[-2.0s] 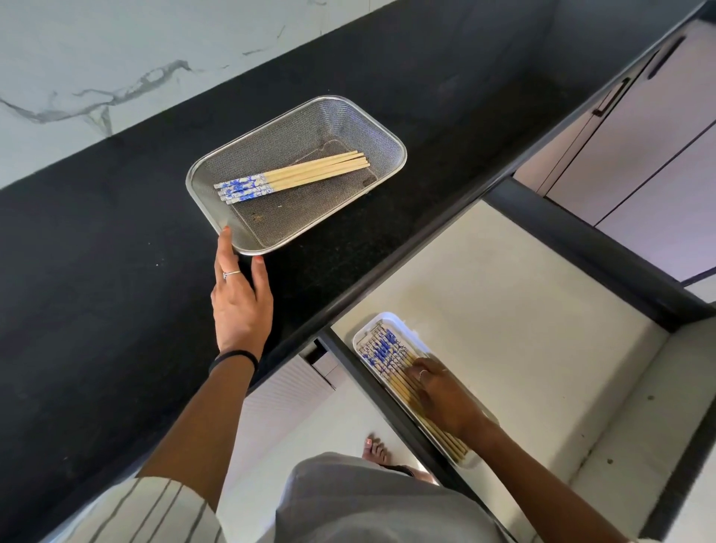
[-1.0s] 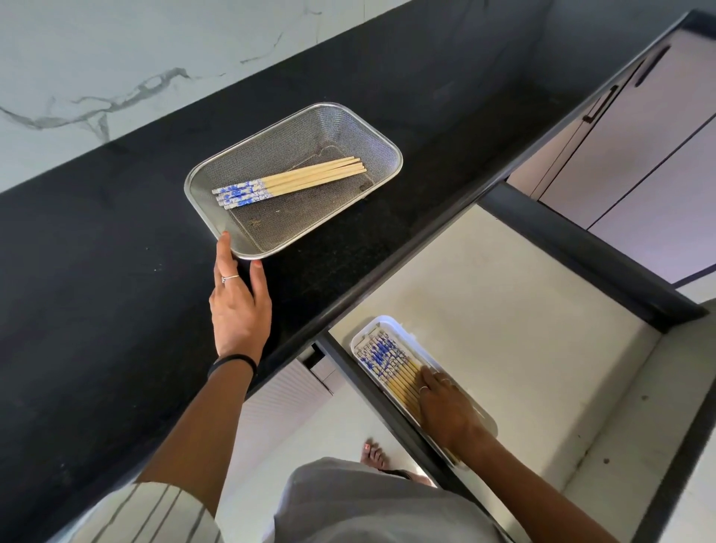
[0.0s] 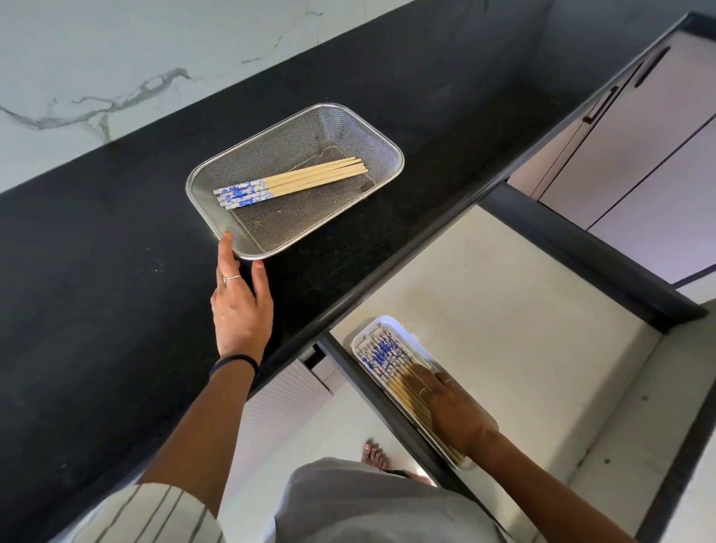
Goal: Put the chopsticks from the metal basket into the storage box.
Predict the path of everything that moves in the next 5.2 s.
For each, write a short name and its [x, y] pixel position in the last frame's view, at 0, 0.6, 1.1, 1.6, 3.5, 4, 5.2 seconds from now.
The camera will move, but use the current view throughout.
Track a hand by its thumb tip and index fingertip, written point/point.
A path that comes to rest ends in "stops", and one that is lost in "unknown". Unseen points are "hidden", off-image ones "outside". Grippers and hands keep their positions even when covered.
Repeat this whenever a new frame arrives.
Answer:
right hand: [430, 401]/[405, 374] [428, 412]/[398, 383] [424, 413]/[393, 389] [428, 418]/[396, 392] [418, 409]/[393, 381] [415, 260]/[400, 251] [309, 182]/[292, 168]

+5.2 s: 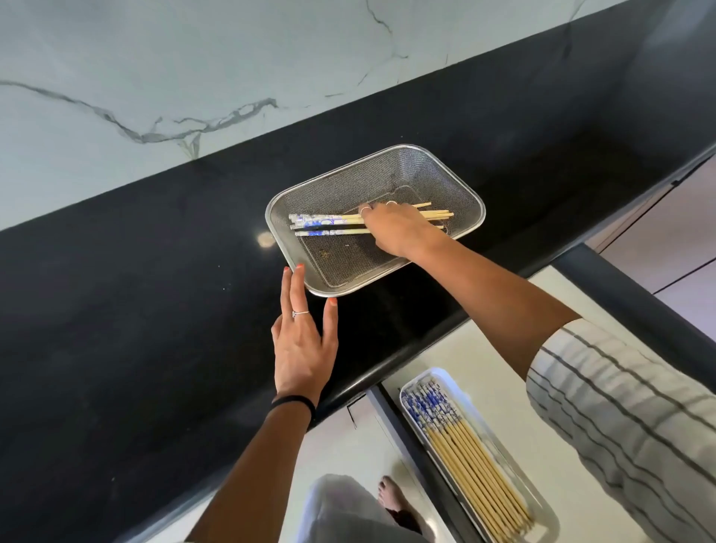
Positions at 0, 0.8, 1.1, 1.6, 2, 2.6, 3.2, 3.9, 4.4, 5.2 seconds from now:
bunch of wooden chopsticks with blue-patterned ends: [371, 219] [492, 391] [487, 455] [470, 450] [461, 444] hidden hidden hidden hidden hidden
right hand: [383, 222]/[366, 206] [482, 404]/[484, 413] [486, 460]/[490, 472] [475, 451]/[471, 436] [481, 453]/[474, 435] [449, 466]/[448, 444] [465, 480]/[460, 462] [471, 490]/[470, 469] [467, 477]/[473, 454] [473, 492]/[474, 475]

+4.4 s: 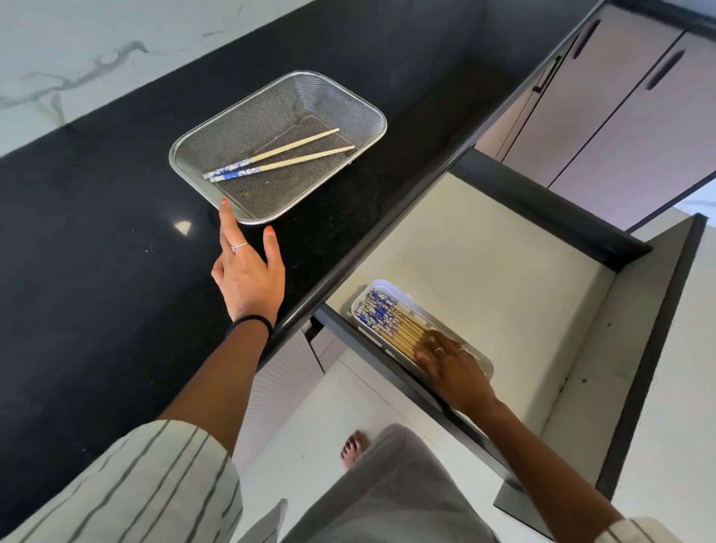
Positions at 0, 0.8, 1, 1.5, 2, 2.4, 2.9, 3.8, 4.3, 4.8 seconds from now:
right hand: [420, 354]/[422, 339] [427, 363]/[426, 355] [429, 360]/[429, 352] [424, 357]/[419, 341] [426, 373]/[412, 361] [423, 368]/[404, 354] [421, 365]/[400, 345] [426, 361]/[413, 341] [423, 361]/[406, 342] [430, 366]/[405, 342]

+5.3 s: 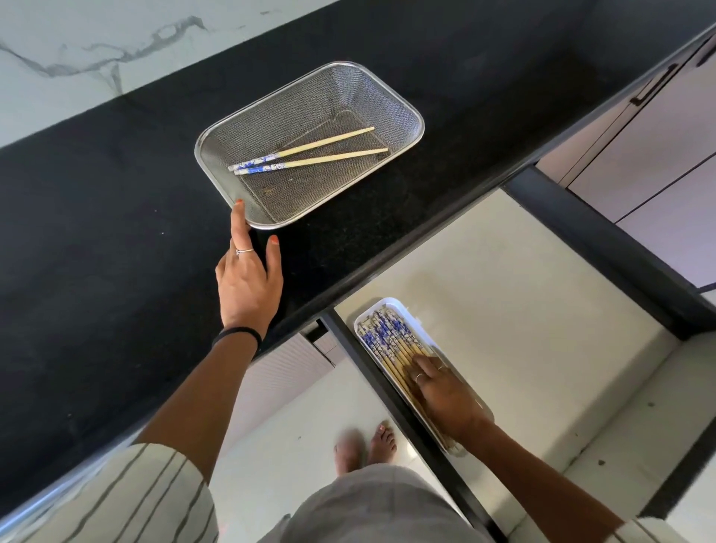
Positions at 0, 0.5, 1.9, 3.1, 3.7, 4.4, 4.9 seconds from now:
pair of wooden chopsticks with blue-patterned ends: [308, 154] [308, 154] [308, 154] [312, 160] [353, 169] [434, 374] hidden
right hand: [417, 384]/[408, 360] [413, 378]/[409, 359] [410, 378]/[407, 351] [314, 162]/[302, 152] [361, 181]/[346, 185] [428, 366]/[422, 354] [420, 374]/[417, 343]

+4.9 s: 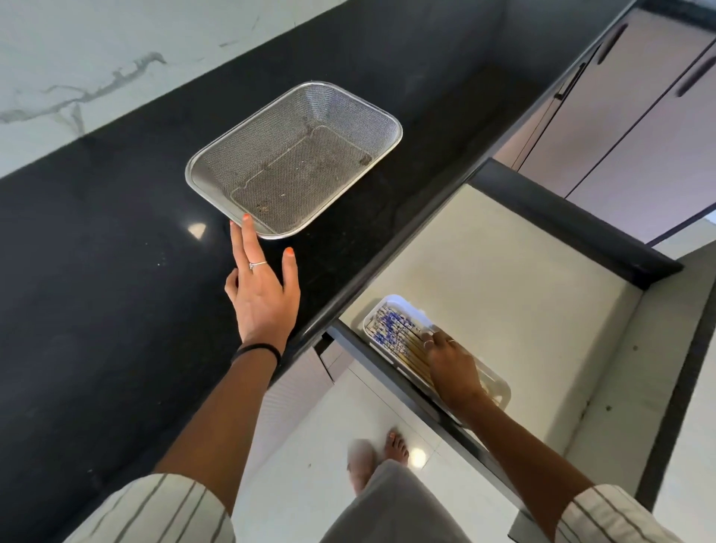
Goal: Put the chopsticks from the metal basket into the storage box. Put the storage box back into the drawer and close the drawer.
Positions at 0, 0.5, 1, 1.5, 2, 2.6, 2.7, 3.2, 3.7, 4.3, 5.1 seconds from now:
kitchen drawer with dark rails and black handle: [503, 330] [503, 330] [503, 330] [503, 330] [503, 330] [503, 330] [503, 330] [503, 330] [503, 330] [503, 330] [523, 315]
left hand: [289, 253]/[247, 220] [290, 251]/[249, 218] [288, 250]/[249, 219] [287, 252]/[248, 220] [287, 252]/[247, 220] [287, 253]/[247, 219] [287, 252]/[246, 218] [287, 252]/[246, 219] [288, 253]/[244, 220] [510, 346]/[449, 312] [703, 466]/[615, 403]
right hand: [433, 362]/[424, 334] [432, 376]/[419, 349] [436, 382]/[420, 358] [436, 372]/[434, 366] [435, 384]/[427, 360] [437, 394]/[419, 367] [439, 398]/[417, 371] [446, 399]/[427, 381] [443, 390]/[433, 384] [537, 402]/[516, 395] [619, 404]/[618, 413]

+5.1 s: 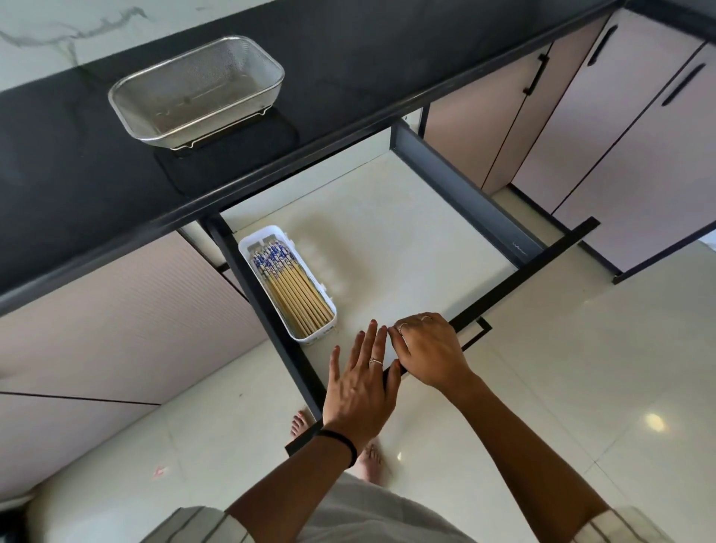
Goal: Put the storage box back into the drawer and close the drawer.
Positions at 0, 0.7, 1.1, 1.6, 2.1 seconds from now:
kitchen drawer with dark rails and black handle: [380, 263] [358, 226] [329, 197] [326, 192] [319, 212]
left hand: [400, 365]/[382, 322] [350, 300]/[343, 270] [314, 253]/[302, 219] [280, 219]/[243, 164] [233, 210]/[233, 162]
right hand: [394, 328]/[402, 342] [353, 274]/[362, 287] [320, 232]/[317, 213] [299, 226]/[323, 201] [295, 206]/[301, 180]

